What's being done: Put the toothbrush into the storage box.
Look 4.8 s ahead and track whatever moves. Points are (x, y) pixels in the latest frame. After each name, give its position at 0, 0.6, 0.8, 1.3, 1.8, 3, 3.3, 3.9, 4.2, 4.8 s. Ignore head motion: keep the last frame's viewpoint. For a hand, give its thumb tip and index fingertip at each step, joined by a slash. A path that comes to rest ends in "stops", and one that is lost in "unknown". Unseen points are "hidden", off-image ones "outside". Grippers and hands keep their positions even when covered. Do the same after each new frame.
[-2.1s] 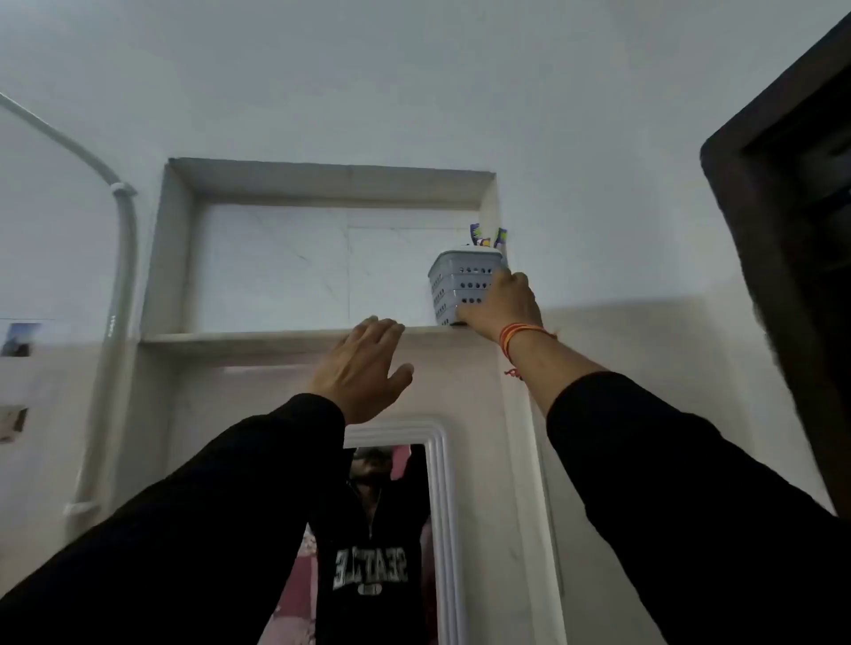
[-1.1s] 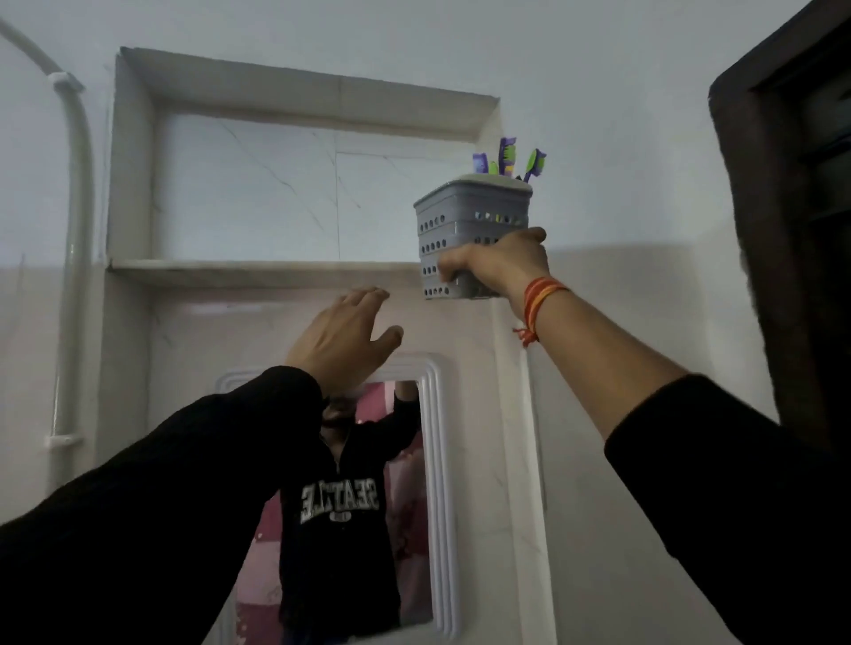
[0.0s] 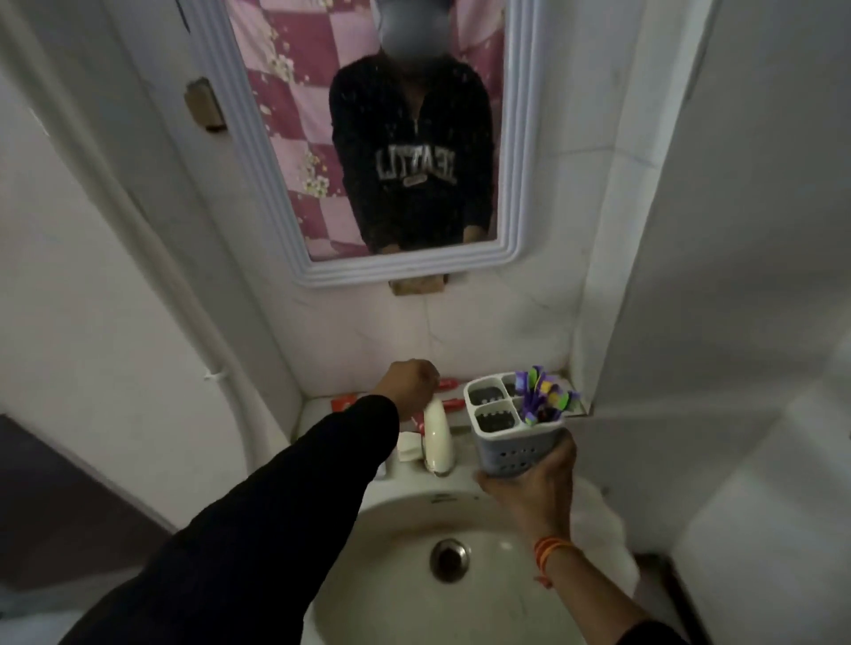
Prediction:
grey perforated storage box with toothbrushes: (513, 423) (503, 440) (503, 442) (504, 439) (504, 453) (501, 440) (502, 442) (503, 448) (504, 441) (507, 439)
small red toothpaste tube: (447, 404) (450, 404) (451, 403) (500, 365) (527, 406) hidden hidden hidden hidden hidden
small red toothpaste tube: (443, 384) (443, 384) (443, 384) hidden hidden (473, 382) (508, 362) (513, 410) hidden hidden
left hand: (430, 385)/(435, 386) (438, 411)/(443, 397) (450, 407)/(447, 392) (495, 369)/(511, 354) (515, 396)/(523, 401) (465, 385)/(473, 371) (498, 362)/(513, 348) (513, 403)/(521, 396) (432, 377)/(438, 373) (385, 411)/(375, 414)
right hand: (472, 481)/(550, 426) (482, 493)/(533, 447) (486, 496)/(528, 452) (490, 487)/(525, 440) (491, 493)/(522, 447) (485, 486)/(511, 444) (492, 489)/(514, 447) (493, 490)/(517, 449) stops

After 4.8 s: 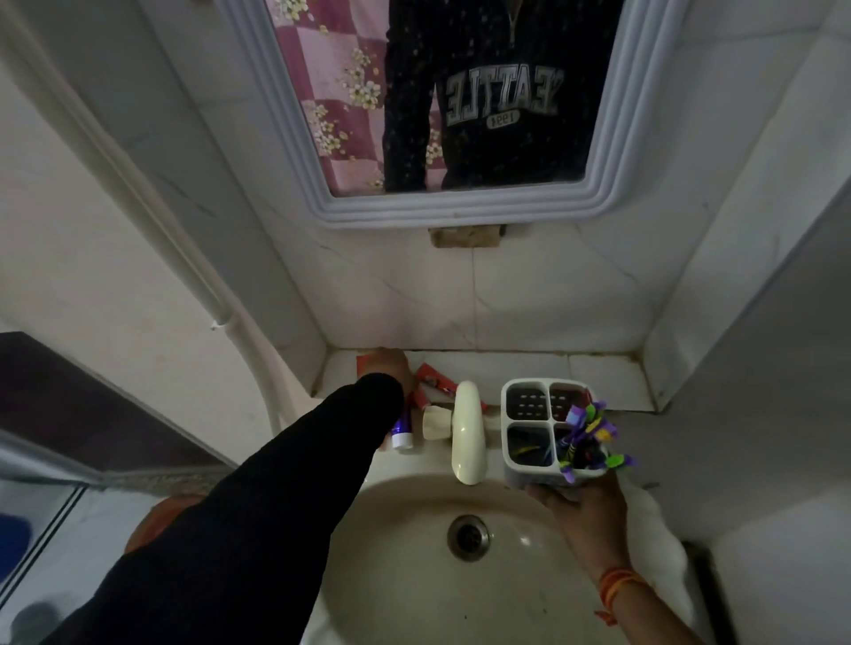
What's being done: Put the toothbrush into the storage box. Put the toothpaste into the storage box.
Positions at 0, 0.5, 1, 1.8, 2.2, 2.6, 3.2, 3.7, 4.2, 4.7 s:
grey perforated storage box with toothbrushes: (552, 432) (550, 433) (545, 434) (533, 438) stops
red and purple toothpaste tube with white cap: (402, 423) (419, 378) (531, 381) (516, 417) (504, 407) stops
small red toothpaste tube: (420, 396) (420, 396) (420, 396) (420, 396) (420, 396) (442, 391) (482, 343) (512, 387) hidden hidden
small red toothpaste tube: (437, 380) (437, 380) (437, 380) (437, 380) (437, 380) (437, 380) (437, 380) (436, 387) (435, 392) (440, 355)
left hand: (413, 379)/(401, 380) (423, 331)/(419, 320) (518, 334)/(533, 321) (509, 411)/(524, 405) (445, 358)/(453, 355) (464, 376)/(443, 364) (493, 341)/(477, 340) (504, 378)/(509, 374) (441, 377)/(423, 376) (456, 359)/(435, 344)
right hand: (524, 495)/(556, 449) (523, 494)/(556, 452) (523, 491)/(558, 445) (515, 490)/(551, 439) stops

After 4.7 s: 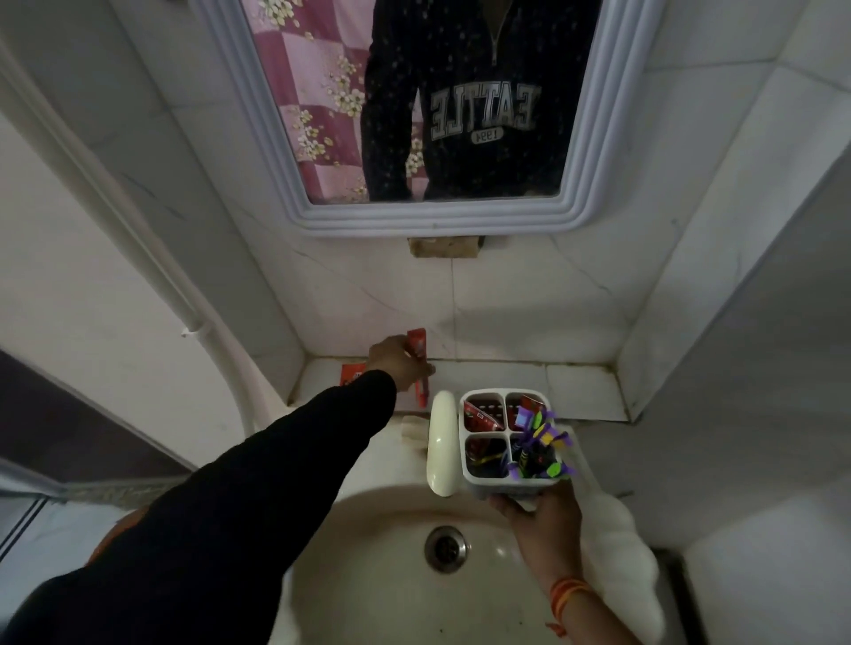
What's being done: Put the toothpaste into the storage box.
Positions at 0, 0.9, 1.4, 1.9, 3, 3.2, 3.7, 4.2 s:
small red toothpaste tube: (419, 364) (485, 469) (490, 457) (491, 457) (480, 449) (480, 453) stops
long orange-red toothpaste tube: (352, 376) (352, 376) (352, 376) (366, 407) (508, 418) (505, 433) (498, 422) (493, 415)
left hand: (435, 369)/(415, 353) (487, 452)/(476, 438) (387, 392)/(380, 386) (379, 415)/(358, 407) (503, 419)/(501, 418) (505, 423)/(501, 419) (490, 433)/(488, 415) (527, 376)/(486, 398)

